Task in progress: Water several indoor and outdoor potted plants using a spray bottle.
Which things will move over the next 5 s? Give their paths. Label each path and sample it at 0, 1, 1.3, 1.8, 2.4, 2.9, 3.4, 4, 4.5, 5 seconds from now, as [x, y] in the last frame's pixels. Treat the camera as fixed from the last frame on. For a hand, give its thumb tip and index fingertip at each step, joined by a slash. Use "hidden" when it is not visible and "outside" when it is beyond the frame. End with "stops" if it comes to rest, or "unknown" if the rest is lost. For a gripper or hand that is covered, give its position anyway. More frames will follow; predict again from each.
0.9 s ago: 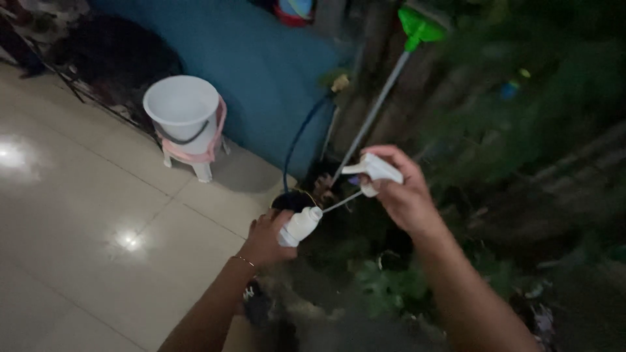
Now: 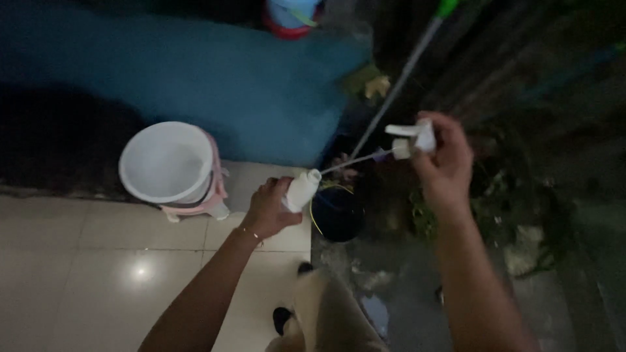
white spray bottle body: [301, 192] [380, 176] [381, 186] [358, 217] [356, 227] [347, 236] [340, 228] stops
white trigger spray head with tube: [413, 140] hidden hidden hidden hidden hidden [357, 252] [362, 247] stops
blue water hose: [328, 198] [328, 198] [328, 198] [328, 198] [328, 198] [295, 156] [277, 190] stops
left hand: [299, 219]/[293, 185] [372, 192]/[381, 169] [358, 175]/[366, 157] [385, 133]/[393, 119] [386, 174]/[397, 166] [339, 220]/[337, 221] [323, 217]/[332, 215] [325, 217]/[334, 215] [324, 220]/[337, 216] [322, 222]/[334, 217]
right hand: [411, 148]/[420, 121] [376, 171]/[390, 165] [385, 185]/[401, 178] [363, 215]/[371, 215] [359, 223]/[369, 214] [350, 239]/[356, 238] [341, 236]/[342, 233] [346, 233]/[355, 222] [353, 239]/[363, 226] [341, 239]/[352, 221]

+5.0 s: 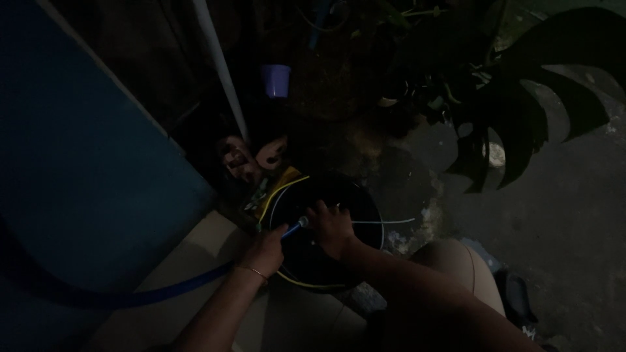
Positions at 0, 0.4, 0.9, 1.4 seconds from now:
right hand: [322, 243]/[311, 206] [328, 233]/[320, 206] [323, 236]/[320, 208] [328, 230]/[320, 208]

